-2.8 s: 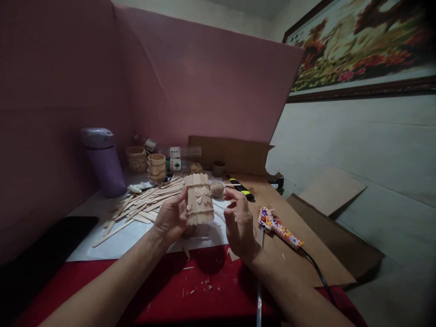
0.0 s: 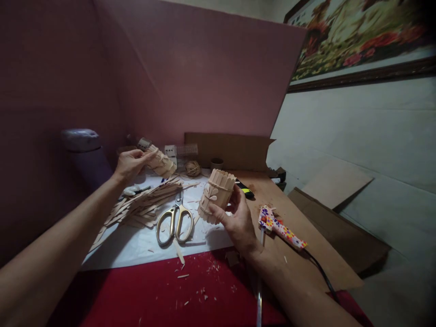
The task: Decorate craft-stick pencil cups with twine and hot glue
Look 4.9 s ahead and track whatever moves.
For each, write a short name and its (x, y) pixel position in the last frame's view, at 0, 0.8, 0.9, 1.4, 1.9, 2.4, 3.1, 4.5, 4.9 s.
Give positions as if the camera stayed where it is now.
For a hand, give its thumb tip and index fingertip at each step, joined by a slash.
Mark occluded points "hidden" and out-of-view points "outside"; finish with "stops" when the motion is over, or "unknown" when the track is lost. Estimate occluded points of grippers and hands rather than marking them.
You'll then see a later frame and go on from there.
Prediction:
craft-stick cup with petal decoration: (216, 196) (218, 196) (219, 196) (219, 195) (219, 196) (218, 195) (217, 196) (212, 198) (209, 203)
craft-stick cup with twine bow: (161, 163) (140, 183) (141, 182) (177, 166) (182, 179) (153, 159) hidden (169, 171) (174, 176)
left hand: (156, 153)/(148, 162) (157, 172)/(152, 179) (162, 174)/(152, 184) (159, 176)/(160, 173) (166, 179)/(162, 178) (154, 158)/(150, 155) unknown
right hand: (211, 205)/(225, 182) (213, 200)/(226, 183) (213, 200)/(226, 182) (213, 200)/(227, 181) (214, 201)/(227, 180) (212, 202)/(226, 182) (210, 205)/(225, 182) (204, 210)/(223, 184) (204, 215)/(217, 187)

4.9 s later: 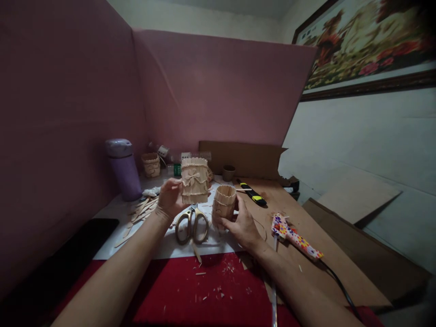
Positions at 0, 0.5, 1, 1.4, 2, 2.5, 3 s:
craft-stick cup with twine bow: (195, 180) (196, 179) (193, 185) (194, 187) (192, 186) (207, 184) (232, 183)
left hand: (181, 181)/(197, 172) (182, 180)/(201, 172) (184, 170)/(207, 174) (188, 176)/(210, 175) (185, 174)/(206, 173) (201, 174)/(202, 169) (211, 176)/(215, 169)
right hand: (219, 218)/(230, 192) (220, 213)/(235, 190) (229, 207)/(239, 189) (233, 206)/(240, 190) (234, 206)/(239, 191) (229, 212)/(232, 192) (229, 209)/(240, 183)

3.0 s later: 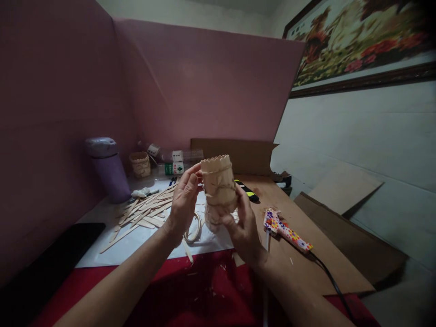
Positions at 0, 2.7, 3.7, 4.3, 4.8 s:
craft-stick cup with petal decoration: (217, 214) (217, 214) (217, 214) (220, 213) (212, 205)
craft-stick cup with twine bow: (219, 181) hidden (157, 176) stops
right hand: (219, 207)/(230, 181) (239, 205)/(235, 192) (245, 191)/(238, 189) (240, 192)/(227, 193) (207, 222)/(221, 187)

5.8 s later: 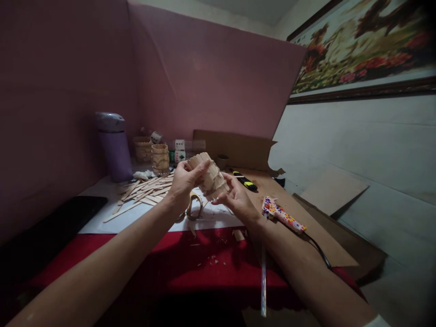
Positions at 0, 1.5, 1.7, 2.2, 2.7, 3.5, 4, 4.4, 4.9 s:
craft-stick cup with petal decoration: (208, 177) (219, 171) (219, 171) (217, 173) (220, 173) (216, 176) (218, 178) (213, 175) (218, 175)
left hand: (212, 159)/(199, 161) (205, 156)/(210, 166) (206, 156)/(212, 164) (203, 161)/(208, 160) (208, 160)/(215, 161) (207, 170)/(211, 162) (211, 163)/(211, 163) (203, 167)/(204, 160) (208, 164)/(211, 161)
right hand: (219, 191)/(216, 175) (216, 190)/(230, 168) (213, 194)/(234, 163) (218, 198)/(235, 163) (214, 192)/(235, 163) (211, 195)/(232, 166) (210, 195)/(234, 163) (216, 196)/(233, 163) (213, 194)/(237, 162)

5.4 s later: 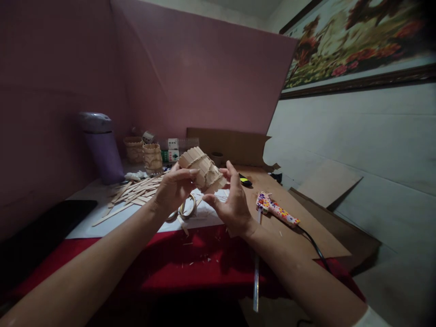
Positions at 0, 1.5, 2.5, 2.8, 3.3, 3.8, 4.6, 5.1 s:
left hand: (198, 171)/(200, 152) (195, 171)/(200, 162) (203, 173)/(207, 160) (205, 176)/(208, 162) (181, 170)/(199, 155) (188, 171)/(194, 154) (210, 179)/(199, 158) (206, 173)/(196, 157)
right hand: (201, 196)/(226, 160) (202, 193)/(228, 160) (204, 189)/(226, 163) (201, 194)/(225, 164) (231, 182)/(227, 165) (251, 166)/(235, 164) (200, 193)/(211, 170) (200, 195)/(213, 168)

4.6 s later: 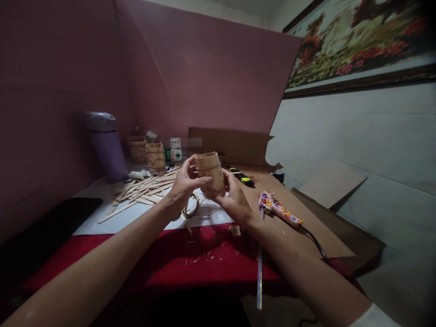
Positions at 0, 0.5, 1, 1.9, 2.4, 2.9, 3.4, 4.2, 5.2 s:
craft-stick cup with petal decoration: (211, 175) (207, 176) (190, 164) (182, 164) (193, 169) (189, 167) (202, 178) stops
strand of jute twine: (220, 197) (220, 197) (220, 197) (220, 197) (203, 200) (202, 195) (224, 184) (220, 198) (216, 184)
left hand: (214, 178)/(202, 157) (210, 172)/(200, 156) (200, 163)/(182, 146) (187, 157)/(170, 148) (202, 169)/(184, 151) (199, 166)/(180, 149) (210, 182)/(196, 160) (199, 165)/(184, 152) (210, 179)/(211, 183)
right hand: (204, 192)/(214, 169) (204, 194)/(216, 168) (229, 171)/(228, 169) (194, 208)/(187, 206) (204, 202)/(203, 206) (204, 200)/(203, 201) (226, 179)/(227, 190) (224, 196)/(223, 202) (223, 185)/(223, 188)

